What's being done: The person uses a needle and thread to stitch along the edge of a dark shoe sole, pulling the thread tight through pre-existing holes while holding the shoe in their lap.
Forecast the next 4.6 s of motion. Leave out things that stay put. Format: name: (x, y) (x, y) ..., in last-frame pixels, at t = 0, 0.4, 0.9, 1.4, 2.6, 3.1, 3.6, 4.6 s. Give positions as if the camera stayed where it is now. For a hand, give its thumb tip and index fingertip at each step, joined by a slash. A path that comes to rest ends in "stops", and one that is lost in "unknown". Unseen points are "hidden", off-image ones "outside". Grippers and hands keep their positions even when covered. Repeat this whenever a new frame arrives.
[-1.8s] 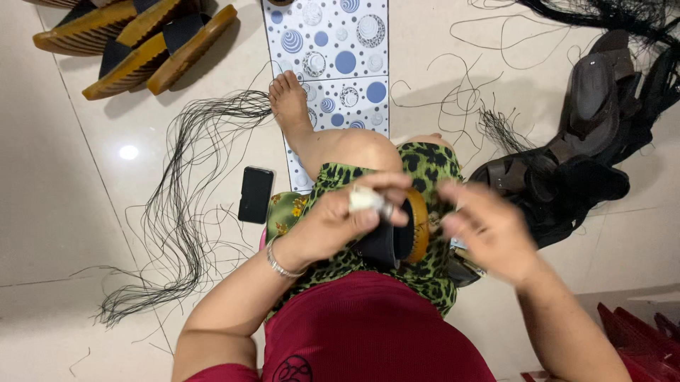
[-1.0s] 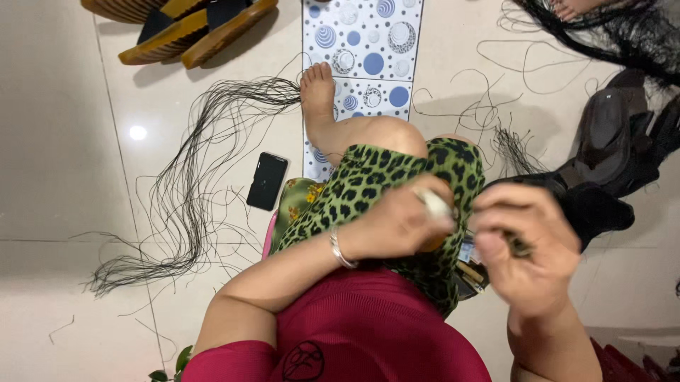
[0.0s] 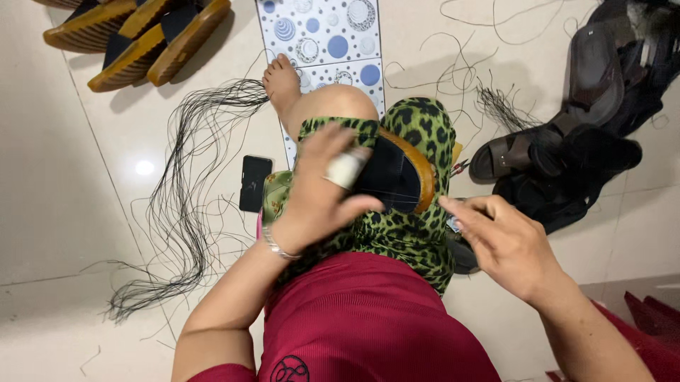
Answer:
black slide sandal with tan sole: (402, 173) (418, 176) (400, 166) (404, 162) (400, 167) (400, 167) (400, 167) (415, 170)
stitching awl: (462, 200) (463, 205) (432, 190) (432, 191) hidden hidden hidden (467, 195)
black stitching thread: (397, 197) (399, 195) (401, 192) hidden hidden (385, 178) (253, 139) hidden
left hand: (377, 203)/(362, 147) (426, 212)/(422, 153) (395, 206)/(391, 200) (409, 200)/(410, 187) (351, 208)/(355, 216) (243, 96)/(268, 115) (202, 104)/(207, 119) (428, 201)/(415, 149)
right hand: (466, 224)/(446, 201) (471, 230)/(439, 198) (431, 195)/(431, 184) (458, 205)/(445, 193) (576, 162)/(597, 143) (474, 157)/(455, 193) (476, 203)/(460, 165) (490, 212)/(447, 187)

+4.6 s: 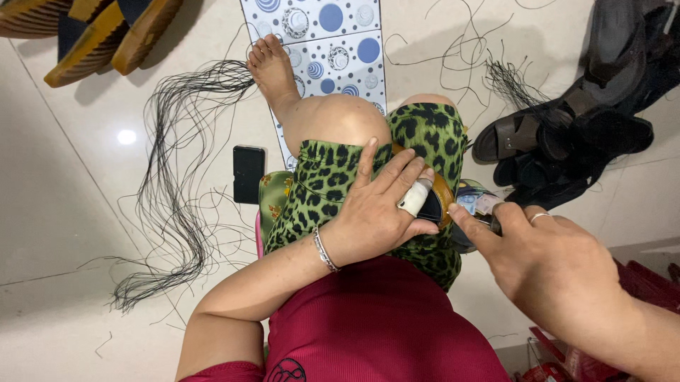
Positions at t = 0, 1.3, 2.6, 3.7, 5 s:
black slide sandal with tan sole: (428, 193) (422, 194) (401, 199) (418, 209) (405, 197)
stitching awl: (483, 221) (505, 224) hidden (493, 238) (510, 218)
black stitching thread: hidden hidden hidden (464, 244) (393, 205)
left hand: (443, 232)/(429, 172) (436, 223)/(429, 179) (379, 176)/(358, 183) (403, 193)/(393, 192) (251, 113)/(287, 129)
right hand: (508, 240)/(463, 211) (487, 227)/(479, 213) (541, 248)/(517, 246) (475, 232)/(477, 260) (471, 180)/(450, 215)

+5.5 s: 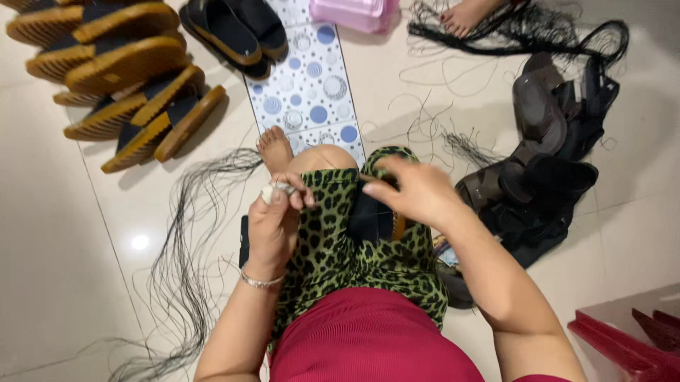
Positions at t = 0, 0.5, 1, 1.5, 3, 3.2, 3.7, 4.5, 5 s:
black slide sandal with tan sole: (376, 214) (374, 195) stops
stitching awl: (448, 220) (447, 238) (446, 254) (448, 257) hidden (459, 278) (618, 235) (532, 233) (456, 231)
black stitching thread: (345, 202) hidden hidden hidden hidden (429, 268) hidden hidden hidden
left hand: (283, 190)/(304, 187) (266, 212)/(283, 217) (403, 270)/(393, 210) (411, 261)/(401, 205) (396, 244)/(391, 229) (379, 229)/(381, 211) (277, 195)/(273, 173) (384, 237)/(359, 246) (351, 239)/(350, 237)
right hand: (375, 183)/(379, 169) (402, 215)/(396, 199) (443, 268)/(421, 247) (454, 276)/(421, 251) (435, 257)/(434, 272) (438, 278)/(436, 286) (596, 216)/(597, 212) (440, 238)/(426, 267) (430, 244)/(432, 214)

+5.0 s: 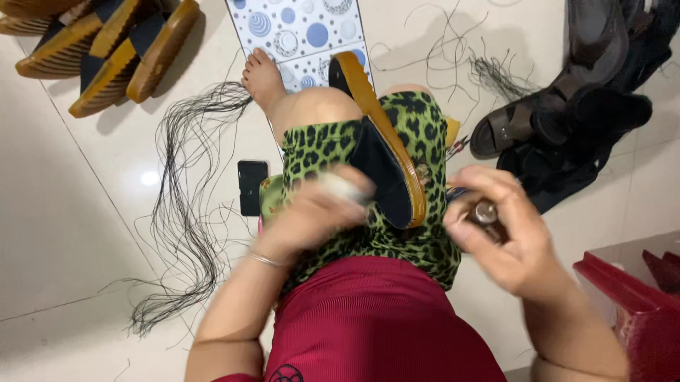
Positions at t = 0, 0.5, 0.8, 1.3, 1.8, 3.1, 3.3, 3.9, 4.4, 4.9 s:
black slide sandal with tan sole: (382, 146) (384, 144) (382, 132) (386, 144) (389, 142) (385, 151) (380, 146) (380, 146) (380, 146) (382, 131)
stitching awl: (484, 213) (464, 219) (462, 216) (430, 212) (478, 225) (619, 164) (637, 155) (559, 178) (477, 202) (461, 206)
black stitching thread: hidden hidden hidden (393, 211) (442, 213) hidden hidden (381, 186) hidden hidden
left hand: (352, 210)/(350, 207) (381, 213)/(364, 157) (424, 229)/(415, 168) (393, 230)/(388, 216) (391, 204)/(393, 185) (365, 204)/(378, 196) (357, 238)/(325, 244) (270, 136)/(311, 151) (254, 168)/(253, 169) (413, 232)/(398, 163)
right hand: (449, 227)/(455, 189) (460, 240)/(435, 214) (475, 237)/(437, 212) (434, 219)/(428, 199) (485, 234)/(466, 211) (470, 186)/(467, 190) (601, 145)/(608, 132) (449, 193)/(441, 239) (468, 216)/(456, 171) (464, 231)/(435, 205)

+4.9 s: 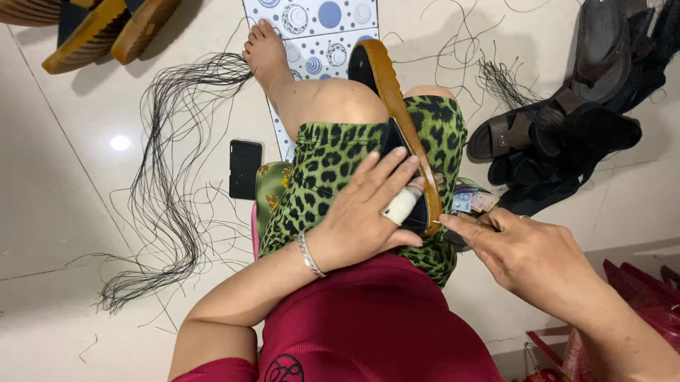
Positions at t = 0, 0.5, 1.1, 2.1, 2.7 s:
stitching awl: (474, 222) (435, 220) (483, 224) (678, 177) hidden
left hand: (427, 246)/(419, 176) (431, 239)/(423, 183) (425, 227)/(408, 224) (374, 243)/(340, 248) (264, 120)/(303, 138)
right hand: (473, 247)/(448, 219) (442, 232)/(446, 217) (479, 238)/(471, 225) (654, 155)/(661, 144) (464, 205)/(448, 244)

